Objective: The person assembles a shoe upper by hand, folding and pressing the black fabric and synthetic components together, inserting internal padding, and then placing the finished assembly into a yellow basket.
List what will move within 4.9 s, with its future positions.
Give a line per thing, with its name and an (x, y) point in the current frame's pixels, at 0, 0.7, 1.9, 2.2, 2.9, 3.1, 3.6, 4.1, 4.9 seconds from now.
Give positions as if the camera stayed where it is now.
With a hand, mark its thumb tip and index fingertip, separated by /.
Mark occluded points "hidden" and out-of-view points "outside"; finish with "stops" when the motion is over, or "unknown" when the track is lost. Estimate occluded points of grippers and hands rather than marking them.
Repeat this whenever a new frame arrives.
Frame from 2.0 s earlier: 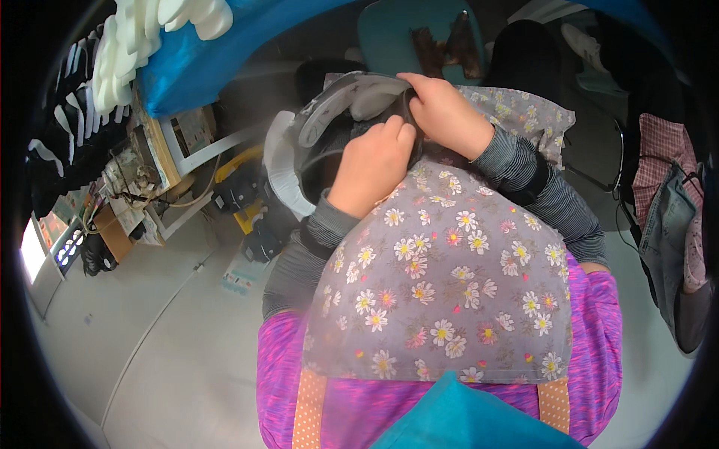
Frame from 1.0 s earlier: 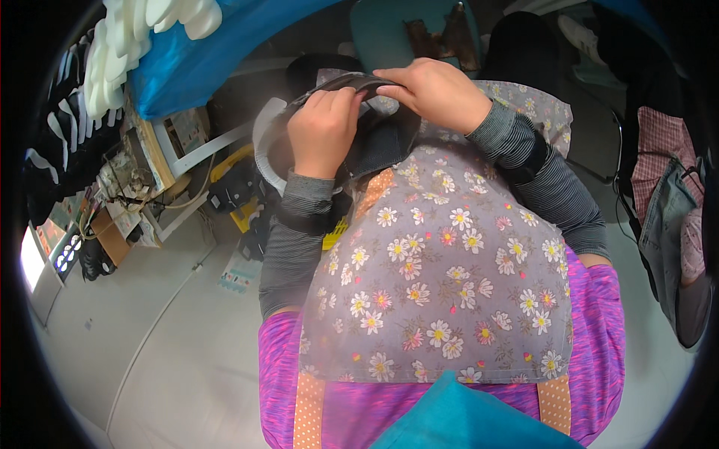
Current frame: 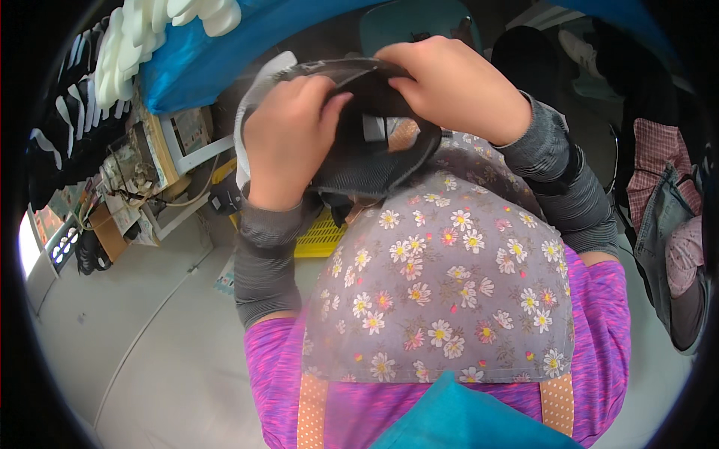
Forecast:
black shoe upper with white trim: (351, 129) (366, 133) (367, 125) (366, 125) (356, 121) (359, 120) (362, 115) (359, 110) (230, 91)
left hand: (343, 96)/(331, 85) (373, 99)/(352, 90) (360, 72)/(344, 67) (361, 81)/(348, 72) (308, 68)/(288, 77) (312, 64)/(287, 72) (305, 83)/(263, 97) (279, 67)/(284, 46) (230, 32)/outside
right hand: (398, 76)/(401, 73) (425, 92)/(418, 84) (419, 94)/(417, 83) (413, 87)/(412, 78) (384, 88)/(386, 77) (361, 78)/(383, 63) (365, 67)/(389, 64) (391, 85)/(406, 65) (331, 35)/outside

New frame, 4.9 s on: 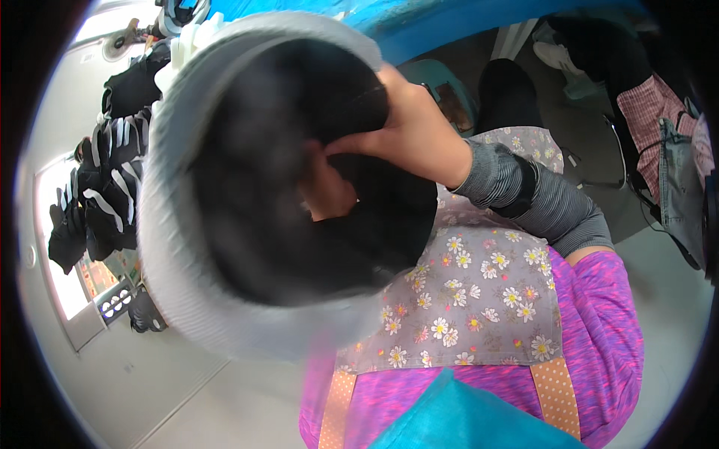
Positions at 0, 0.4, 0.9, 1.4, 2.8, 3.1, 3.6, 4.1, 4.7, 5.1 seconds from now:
black shoe upper with white trim: (281, 180) (279, 141) (281, 224) (351, 262) (458, 152) (477, 153) (486, 165) (507, 166) (493, 164) (520, 170)
left hand: (272, 138)/(293, 107) (305, 131)/(323, 114) (352, 131)/(333, 108) (279, 161)/(312, 124) (404, 138)/(400, 127) (423, 159)/(416, 158) (451, 186)/(431, 184) (458, 186)/(425, 183) (469, 198)/(426, 200) (455, 183)/(426, 180)
right hand: (334, 140)/(342, 78) (340, 99)/(358, 88) (368, 126)/(389, 102) (376, 178)/(378, 128) (395, 105)/(396, 63) (413, 95)/(411, 85) (420, 107)/(421, 105) (448, 118)/(436, 116) (445, 114)/(437, 114) (457, 104)/(454, 99)

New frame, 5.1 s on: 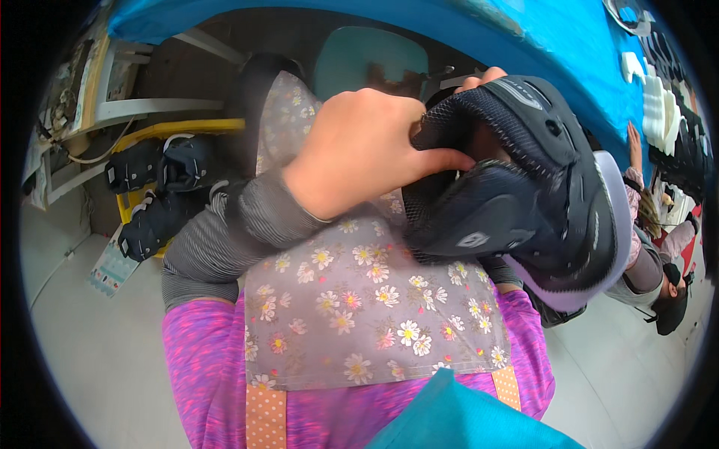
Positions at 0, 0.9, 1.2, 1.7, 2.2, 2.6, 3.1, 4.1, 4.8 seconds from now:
black shoe upper with white trim: (522, 196) (511, 221) (518, 212) (456, 191) (445, 186) (443, 190) (438, 186) (462, 197) (495, 199)
left hand: (450, 167)/(413, 143) (455, 141)/(442, 129) (457, 146)/(458, 118) (372, 167)/(383, 153) (371, 167)/(362, 155) (371, 169)/(367, 156) (371, 171)/(373, 144) (392, 168)/(392, 146) (437, 158)/(423, 139)
right hand: (509, 111)/(492, 101) (507, 126)/(501, 106) (491, 107)/(506, 79) (416, 174)/(425, 138) (400, 157)/(401, 134) (400, 155)/(411, 138) (395, 145)/(401, 125) (441, 123)/(464, 84) (485, 104)/(471, 103)

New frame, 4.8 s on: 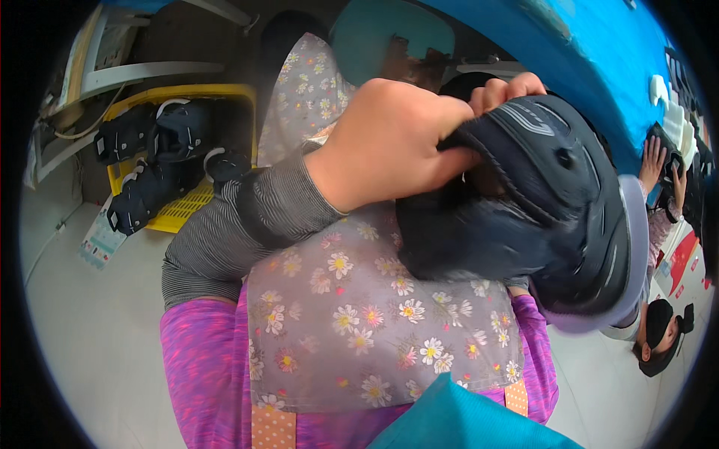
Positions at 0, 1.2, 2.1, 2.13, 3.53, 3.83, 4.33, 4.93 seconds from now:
black shoe upper with white trim: (528, 213) (536, 194) (536, 215) (531, 205) (531, 181) (510, 194) (517, 208) (517, 171)
left hand: (472, 159)/(457, 135) (497, 121)/(492, 126) (479, 166)/(464, 140) (477, 168)/(459, 147) (476, 205)/(462, 180) (457, 179)/(443, 161) (473, 202)/(469, 183) (471, 137)/(448, 138)
right hand: (531, 107)/(513, 101) (460, 123)/(467, 120) (561, 113)/(549, 99) (563, 108)/(551, 92) (540, 141)/(496, 82) (437, 126)/(435, 104) (465, 186)/(479, 131) (543, 151)/(578, 117)

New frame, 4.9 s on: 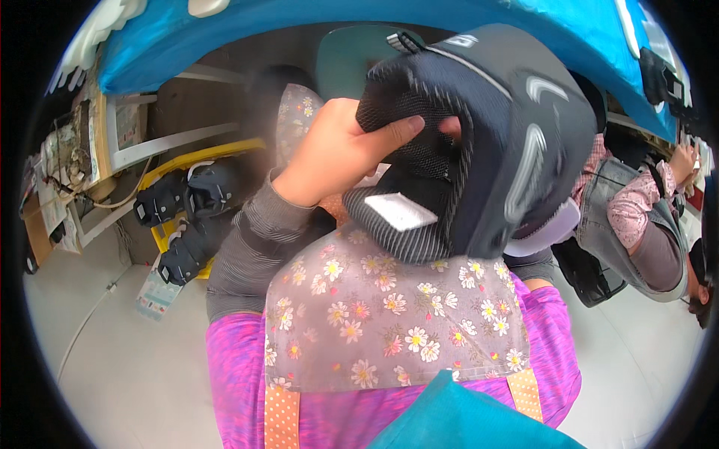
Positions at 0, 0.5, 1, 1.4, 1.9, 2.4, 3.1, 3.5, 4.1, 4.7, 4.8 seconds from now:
black shoe upper with white trim: (477, 146) (520, 191) (534, 181) (517, 150) (524, 149) (528, 140) (519, 147) (519, 156) (486, 181) (280, 61) (283, 43)
left hand: (419, 130)/(407, 138) (453, 164)/(411, 154) (456, 168)/(431, 152) (451, 172)/(424, 157) (432, 161)/(425, 158) (453, 169)/(433, 150) (471, 150)/(443, 146) (445, 143)/(419, 131) (420, 122)/(428, 90) (322, 47)/(353, 40) (317, 47)/(357, 35)
right hand: (498, 117)/(525, 69) (530, 112)/(514, 81) (488, 92)/(475, 78) (469, 99)/(426, 97) (492, 75)/(461, 65) (487, 93)/(467, 89) (479, 98)/(478, 76) (466, 100)/(463, 75) (467, 103)/(466, 79) (394, 59)/(394, 54) (412, 46)/(395, 64)

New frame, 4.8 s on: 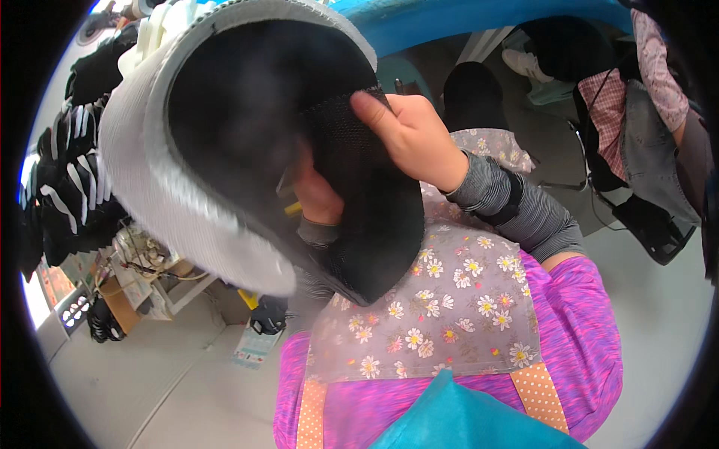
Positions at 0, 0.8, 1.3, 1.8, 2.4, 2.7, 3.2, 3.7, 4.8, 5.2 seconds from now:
black shoe upper with white trim: (270, 146) (285, 83) (325, 89) (389, 103) (245, 246) (292, 303) (340, 273) (337, 268) (344, 260) (349, 257)
left hand: (297, 135)/(324, 108) (275, 164)/(309, 125) (272, 159)/(280, 133) (339, 167)/(306, 142) (268, 277)/(270, 274) (309, 307)/(310, 329) (353, 277)/(359, 291) (355, 265)/(352, 271) (362, 252)/(363, 259) (365, 246)/(366, 255)
right hand: (349, 110)/(356, 122) (356, 114)/(364, 109) (352, 169)/(343, 134) (388, 141)/(375, 108) (363, 162)/(355, 155) (369, 152)/(367, 151) (375, 171)/(373, 170) (378, 179)/(377, 174) (394, 174)/(392, 170) (389, 173)/(388, 169)

